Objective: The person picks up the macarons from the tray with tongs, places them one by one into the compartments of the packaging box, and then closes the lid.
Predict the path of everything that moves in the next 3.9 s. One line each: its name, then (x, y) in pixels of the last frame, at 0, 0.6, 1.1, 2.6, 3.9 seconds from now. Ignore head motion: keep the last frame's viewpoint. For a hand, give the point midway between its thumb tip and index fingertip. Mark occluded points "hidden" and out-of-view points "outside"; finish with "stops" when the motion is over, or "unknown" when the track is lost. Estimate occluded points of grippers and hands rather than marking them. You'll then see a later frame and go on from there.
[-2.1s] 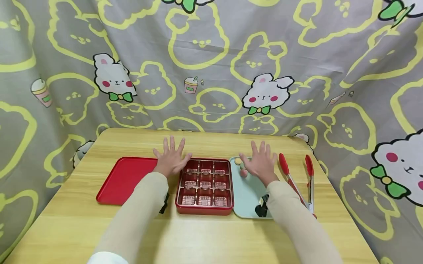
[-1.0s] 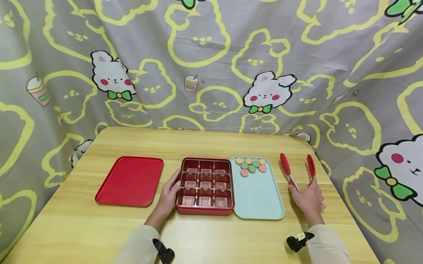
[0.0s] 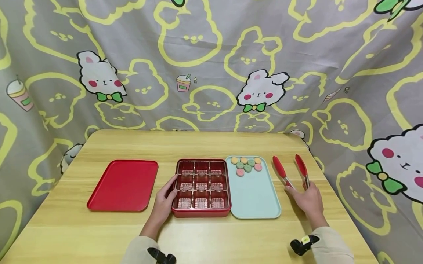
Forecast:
red-tipped metal tongs: (296, 181) (295, 184) (290, 184) (281, 183) (280, 182)
right hand: (298, 187) (297, 189) (291, 188) (284, 187) (284, 185)

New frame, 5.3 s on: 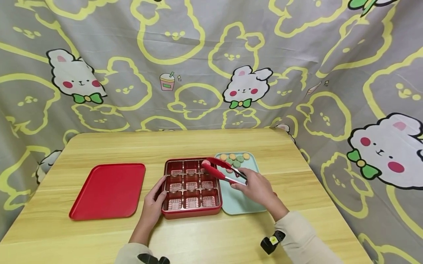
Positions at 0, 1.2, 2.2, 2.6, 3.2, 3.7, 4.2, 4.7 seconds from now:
red-tipped metal tongs: (233, 176) (255, 180) (254, 182) (247, 176) (241, 174) (225, 175) (223, 178) (226, 177)
pink macaron: hidden hidden (229, 169) (223, 162) (215, 159) (198, 161) (189, 170) (192, 171)
right hand: (235, 179) (257, 183) (257, 185) (250, 180) (243, 177) (227, 178) (225, 181) (231, 180)

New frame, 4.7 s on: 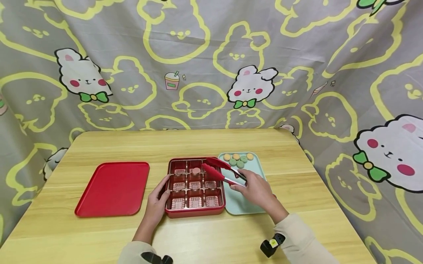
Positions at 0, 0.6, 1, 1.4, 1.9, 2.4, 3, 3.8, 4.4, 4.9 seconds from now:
red-tipped metal tongs: (230, 177) (246, 176) (255, 177) (261, 178) (262, 178) (262, 178) (262, 177) (250, 181) (241, 185) (242, 186)
green macaron: (240, 164) (240, 164) (240, 164) (240, 164) (240, 164) (240, 163) (239, 162) (225, 166) (214, 173) (210, 184)
right hand: (234, 180) (248, 179) (258, 180) (264, 181) (266, 181) (266, 180) (265, 181) (254, 186) (246, 191) (246, 192)

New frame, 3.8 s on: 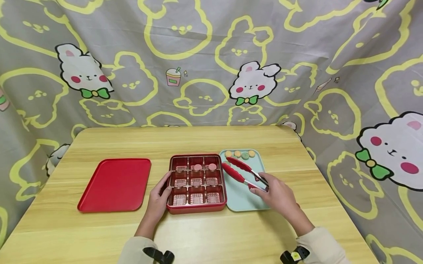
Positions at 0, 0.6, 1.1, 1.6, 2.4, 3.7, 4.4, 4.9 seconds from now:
red-tipped metal tongs: (252, 178) (243, 183) (243, 183) (252, 179) (260, 175) (257, 174) (253, 174) (243, 178)
green macaron: (227, 164) (216, 170) (211, 181) stops
green macaron: (234, 159) (234, 159) (234, 159) (234, 159) (234, 159) (234, 159) (227, 156) (215, 162)
right hand: (256, 184) (247, 188) (247, 189) (255, 184) (264, 179) (260, 178) (257, 177) (247, 183)

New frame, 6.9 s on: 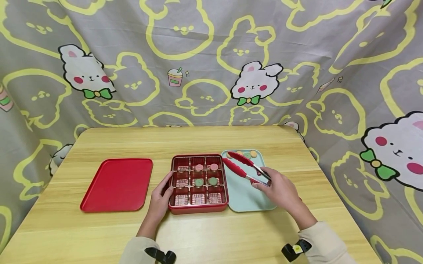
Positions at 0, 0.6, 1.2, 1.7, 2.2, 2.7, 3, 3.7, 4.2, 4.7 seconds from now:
red-tipped metal tongs: (254, 174) (266, 171) (268, 172) (268, 172) (268, 171) (260, 169) (253, 172) (234, 180) (222, 183) (217, 186)
green macaron: (247, 155) (247, 155) (247, 155) (246, 155) (247, 154) (235, 152) (226, 154) (203, 165) (191, 172) (185, 177)
right hand: (258, 179) (270, 175) (272, 175) (272, 175) (272, 174) (264, 174) (257, 176) (236, 185) (226, 187) (221, 189)

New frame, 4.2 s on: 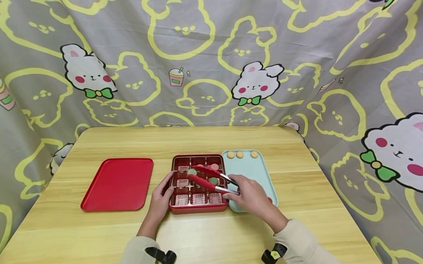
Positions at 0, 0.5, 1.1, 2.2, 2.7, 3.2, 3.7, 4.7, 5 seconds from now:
red-tipped metal tongs: (223, 183) (218, 186) (224, 183) (266, 168) (275, 168) (275, 168) (273, 170) (258, 178) (256, 186)
green macaron: (192, 172) (186, 177) (184, 183) stops
yellow macaron: (254, 154) (254, 154) (254, 154) (254, 154) (254, 154) (254, 154) (253, 154) (229, 163) (223, 172)
right hand: (226, 187) (221, 189) (227, 186) (269, 170) (279, 171) (278, 171) (276, 172) (262, 182) (259, 189)

